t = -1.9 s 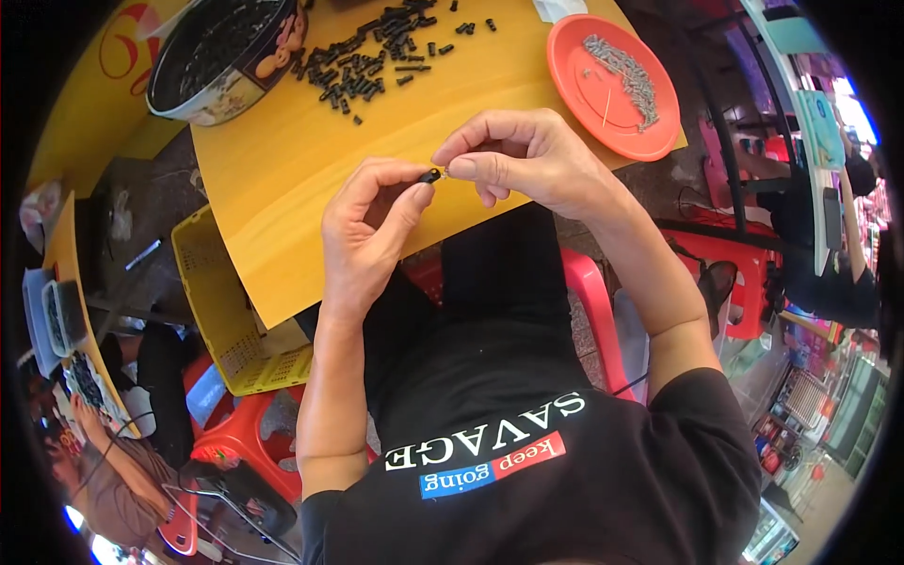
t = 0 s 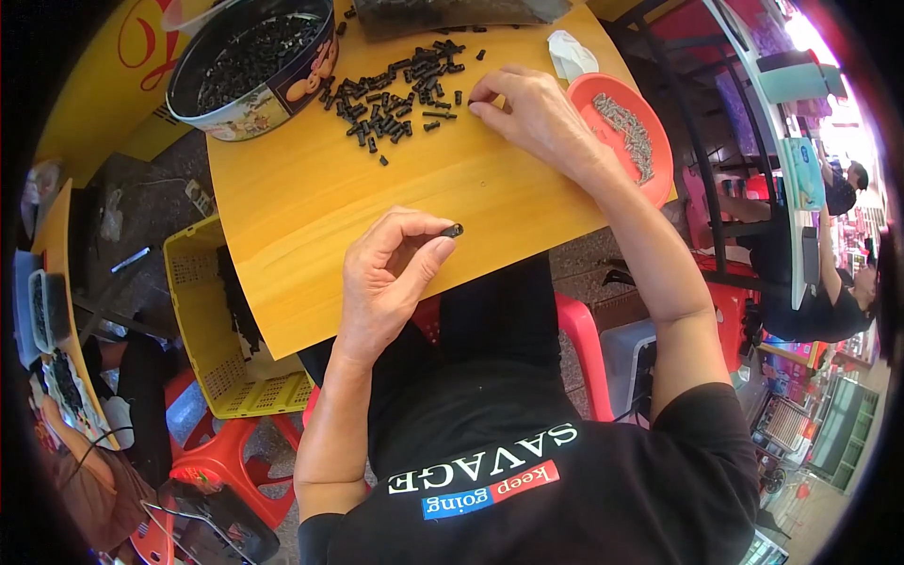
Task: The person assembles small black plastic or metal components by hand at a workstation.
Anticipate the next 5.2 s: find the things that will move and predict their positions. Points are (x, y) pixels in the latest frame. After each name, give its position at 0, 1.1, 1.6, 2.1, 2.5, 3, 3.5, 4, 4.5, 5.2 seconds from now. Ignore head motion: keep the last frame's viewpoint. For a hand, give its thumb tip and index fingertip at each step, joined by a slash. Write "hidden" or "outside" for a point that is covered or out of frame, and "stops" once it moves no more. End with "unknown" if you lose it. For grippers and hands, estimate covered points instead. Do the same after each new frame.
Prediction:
black plastic barrel housing: (451, 230) (441, 216) (432, 211) (444, 221) (453, 225) (458, 235) (440, 236) (459, 249) (467, 256) (478, 250)
black plastic plunger: hidden (452, 208) (445, 212) (459, 219) (467, 222) (472, 233) (465, 231) (475, 246) (478, 253) (495, 243)
left hand: (445, 244)/(447, 231) (440, 228)/(437, 221) (431, 225)/(427, 206) (438, 230)/(438, 214) (443, 239)/(443, 221) (455, 253)/(449, 232) (436, 250)/(431, 228) (454, 264)/(451, 241) (454, 267)/(459, 251) (469, 265)/(470, 249)
right hand: (480, 103)/(482, 95) (464, 217)/(457, 196) (457, 212)/(460, 201) (476, 219)/(475, 206) (481, 225)/(472, 198) (494, 228)/(475, 214) (492, 239)/(475, 211) (486, 252)/(499, 237) (486, 262)/(502, 247) (512, 233)/(463, 260)

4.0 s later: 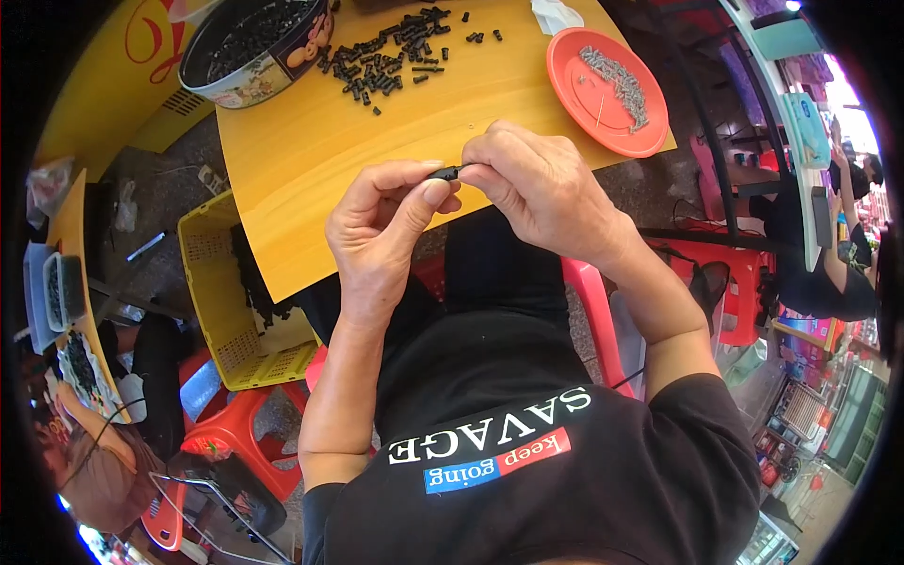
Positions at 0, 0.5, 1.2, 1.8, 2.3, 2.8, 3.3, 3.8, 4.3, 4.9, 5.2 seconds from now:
black plastic barrel housing: (442, 174) (450, 179) (461, 175) (462, 187) (445, 182) (314, 196) (232, 214) hidden hidden hidden hidden
black plastic plunger: (458, 171) (460, 177) (477, 168) (471, 184) (454, 178) hidden hidden hidden hidden hidden hidden
black plastic barrel housing: hidden hidden hidden hidden hidden hidden hidden hidden (409, 51) (436, 132) (430, 142)
left hand: (438, 188)/(435, 169) (438, 191)/(443, 178) (452, 188)/(453, 174) (466, 197)/(470, 170) (453, 191)/(454, 165) (445, 188)/(442, 159) (236, 222)/(231, 205) (220, 279)/(204, 264) (333, 175)/(328, 146) (429, 147)/(431, 124) (431, 155)/(425, 131)
right hand: (467, 173)/(481, 162) (467, 182)/(483, 168) (491, 155)/(450, 189) (490, 164)/(466, 200) (471, 159)/(462, 186) (446, 164)/(455, 180) (416, 67)/(415, 60) (431, 40)/(434, 32) (418, 48)/(419, 45) (457, 134)/(442, 129) (502, 133)/(495, 126)

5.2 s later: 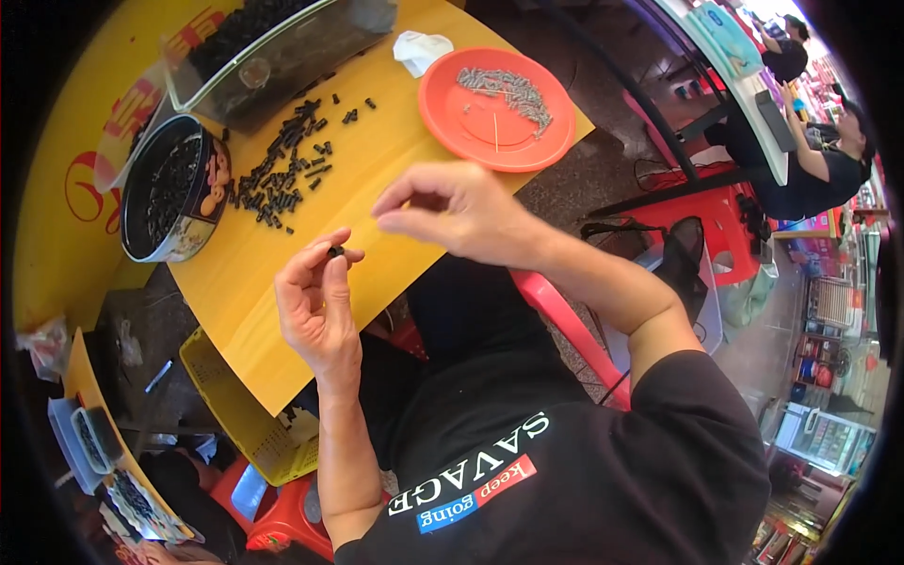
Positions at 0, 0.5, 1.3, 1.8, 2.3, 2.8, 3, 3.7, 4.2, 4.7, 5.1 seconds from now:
black plastic barrel housing: (335, 251) (334, 244) (345, 241) (348, 243) (353, 251) (344, 250) (346, 249) (334, 244) (341, 246) (345, 248) (335, 243)
black plastic plunger: hidden hidden hidden hidden hidden hidden hidden (336, 219) (342, 239) (345, 244) (338, 236)
left hand: (341, 263)/(327, 244) (336, 255)/(326, 235) (348, 250)/(337, 234) (353, 252)/(344, 237) (358, 257)/(350, 243) (348, 260)/(341, 243) (348, 260)/(342, 244) (339, 256)/(330, 239) (347, 256)/(335, 240) (343, 259)/(341, 245) (337, 253)/(334, 240)
right hand: (393, 216)/(387, 209) (493, 100)/(494, 91) (359, 229)/(355, 224) (356, 234)/(356, 225) (352, 243)/(357, 233) (332, 152)/(341, 146) (324, 137)/(330, 127) (342, 217)/(335, 213) (350, 234)/(345, 227) (350, 240)/(347, 239) (339, 224)/(339, 227)

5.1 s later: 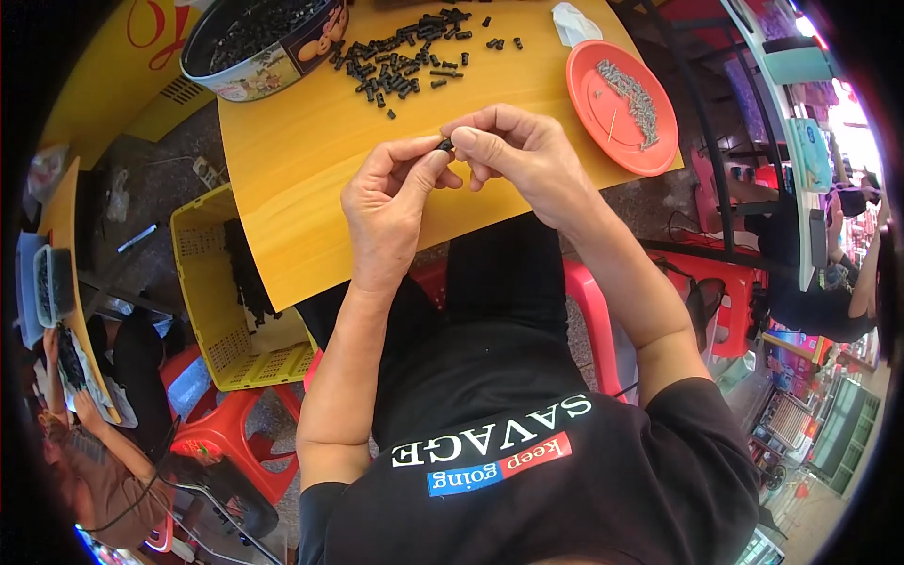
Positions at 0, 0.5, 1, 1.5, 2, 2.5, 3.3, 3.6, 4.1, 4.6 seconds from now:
black plastic barrel housing: (444, 147) (469, 161) (482, 175) (498, 188) (390, 182) (396, 191) (422, 203) (428, 206) (433, 221) (446, 226)
black plastic plunger: (451, 141) (487, 155) (497, 170) (507, 184) (402, 174) (408, 182) (437, 194) (440, 201) (453, 212) (460, 220)
left hand: (440, 158)/(441, 144) (465, 177)/(465, 153) (478, 189)/(482, 165) (492, 201)/(498, 178) (395, 197)/(390, 174) (397, 204)/(389, 183) (418, 219)/(413, 203) (430, 224)/(422, 204) (431, 237)/(420, 213) (447, 238)/(436, 220)
right hand: (466, 128)/(452, 133) (509, 145)/(471, 176) (520, 157)/(488, 193) (522, 170)/(509, 201) (447, 161)/(409, 179) (416, 180)/(408, 187) (451, 190)/(458, 196) (447, 189)/(459, 212) (460, 200)/(460, 228) (445, 237)/(474, 216)

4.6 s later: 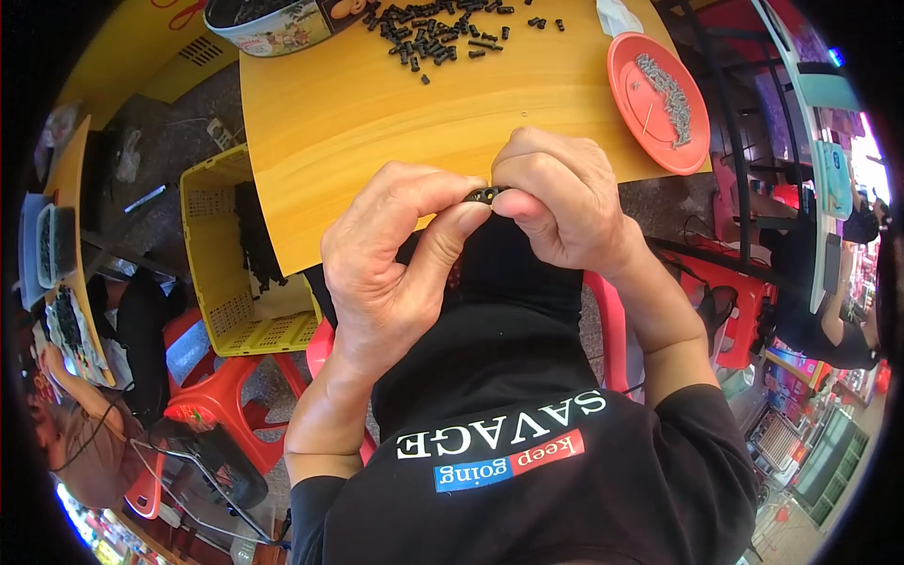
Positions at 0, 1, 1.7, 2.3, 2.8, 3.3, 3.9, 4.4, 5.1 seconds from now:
black plastic barrel housing: hidden hidden hidden (497, 24) (515, 120) (529, 151) (515, 149) stops
left hand: (478, 210)/(471, 189) (471, 200)/(463, 174) (230, 267)/(207, 260) (341, 170)/(330, 140) (505, 139)/(503, 109) (522, 160)/(523, 142) (508, 157)/(511, 140) (509, 159)/(514, 142) (508, 163)/(515, 148)
right hand: (479, 207)/(510, 189) (533, 152)/(489, 189) (541, 53)/(543, 52) (512, 30)/(511, 22) (531, 130)/(519, 107) (583, 147)/(583, 132) (657, 94)/(659, 87) (666, 95)/(668, 91) (653, 96)/(654, 91)

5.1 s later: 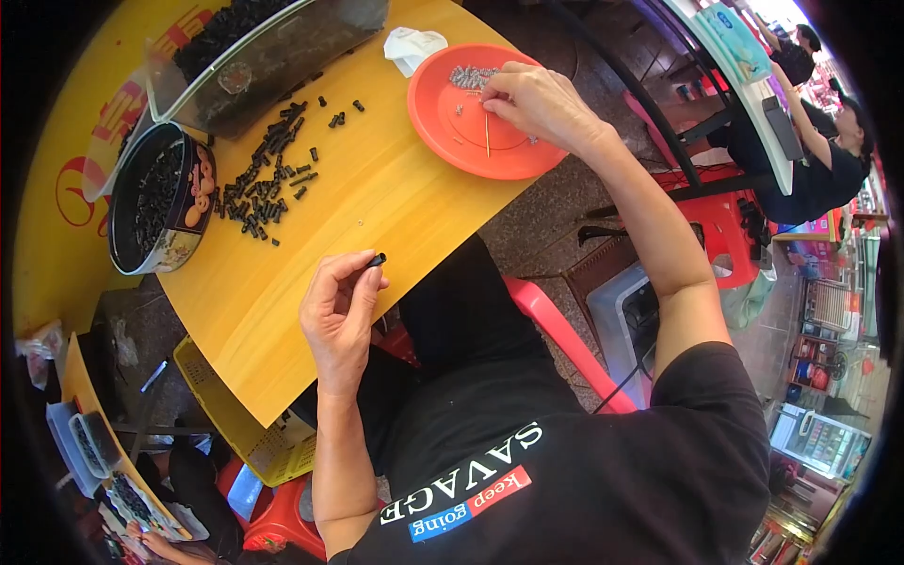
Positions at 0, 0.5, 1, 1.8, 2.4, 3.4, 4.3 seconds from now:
black plastic barrel housing: (376, 260) (375, 261) (366, 262) (362, 254) (352, 264) (331, 254) (331, 254)
small metal spring: hidden hidden (477, 114) (367, 246) hidden hidden hidden
black plastic plunger: hidden hidden hidden hidden hidden (339, 198) (333, 248)
left hand: (373, 273)/(371, 257) (373, 273)/(370, 257) (364, 273)/(361, 257) (361, 268)/(356, 250) (350, 276)/(348, 259) (329, 267)/(327, 248) (329, 269)/(327, 249)
right hand: (493, 101)/(494, 94) (491, 101)/(491, 92) (485, 118)/(484, 110) (376, 247)/(367, 236) (354, 238)/(352, 229) (339, 180)/(329, 184) (339, 237)/(336, 238)

